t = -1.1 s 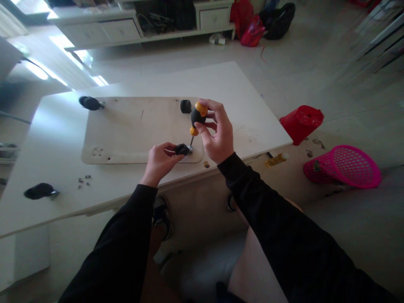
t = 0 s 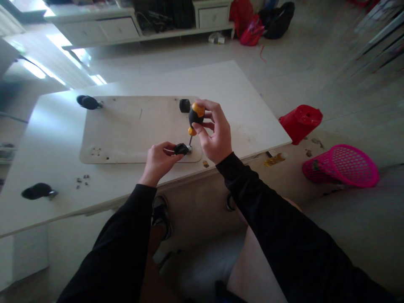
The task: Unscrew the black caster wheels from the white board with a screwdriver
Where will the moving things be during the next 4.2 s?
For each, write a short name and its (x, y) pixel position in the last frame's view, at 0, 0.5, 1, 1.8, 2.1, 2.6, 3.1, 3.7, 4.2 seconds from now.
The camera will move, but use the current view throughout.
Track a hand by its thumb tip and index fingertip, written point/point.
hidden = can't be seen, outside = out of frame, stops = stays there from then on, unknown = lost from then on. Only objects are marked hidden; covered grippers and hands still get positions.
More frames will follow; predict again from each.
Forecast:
black and yellow screwdriver: (196, 118) (196, 118) (196, 118) (197, 117) (197, 117) (199, 115) (206, 109) (203, 112) (204, 117)
left hand: (183, 155)/(179, 150) (183, 155)/(179, 150) (183, 156)/(179, 150) (183, 155)/(179, 150) (183, 156)/(178, 150) (183, 156)/(178, 150) (187, 155)/(179, 145) (174, 145)/(175, 144) (114, 161)/(115, 164)
right hand: (197, 125)/(193, 104) (198, 125)/(192, 103) (197, 125)/(194, 104) (198, 124)/(195, 103) (198, 123)/(195, 102) (200, 121)/(199, 99) (204, 114)/(214, 92) (206, 114)/(223, 95) (206, 115)/(224, 102)

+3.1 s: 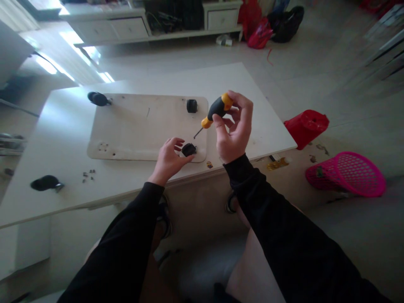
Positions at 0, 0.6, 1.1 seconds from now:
black and yellow screwdriver: (215, 111) (211, 114) (211, 119)
left hand: (191, 155)/(184, 145) (179, 144)/(181, 144) (120, 158)/(120, 160)
right hand: (213, 116)/(224, 95) (214, 115)/(232, 98) (214, 116)/(232, 104)

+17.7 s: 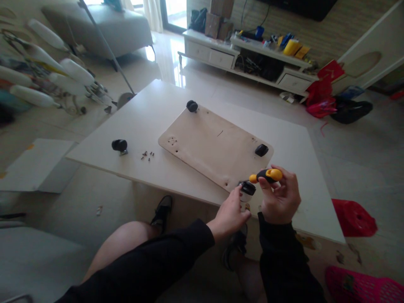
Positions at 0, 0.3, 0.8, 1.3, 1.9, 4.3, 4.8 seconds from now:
left hand: (248, 213)/(244, 186) (248, 213)/(243, 185) (249, 215)/(243, 184) (239, 194)/(236, 182) (238, 192)/(237, 185) (262, 184)/(260, 176) (262, 184)/(259, 175)
right hand: (257, 178)/(268, 168) (257, 177)/(269, 166) (260, 177)/(273, 166) (257, 176)/(276, 167) (263, 175)/(287, 169) unknown

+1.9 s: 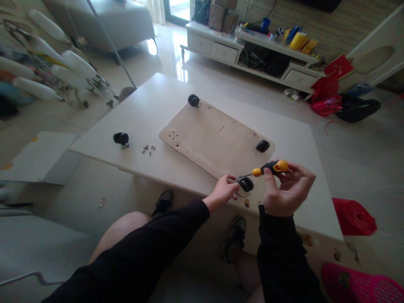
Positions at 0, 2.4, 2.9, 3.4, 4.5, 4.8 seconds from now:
black and yellow screwdriver: (266, 169) (257, 171) (258, 171) (259, 172) (258, 171) (259, 168)
left hand: (237, 187)/(237, 181) (262, 179)/(260, 171) (262, 179)/(259, 170) (261, 179)/(259, 171) (255, 177)/(256, 172) (237, 172)/(241, 171)

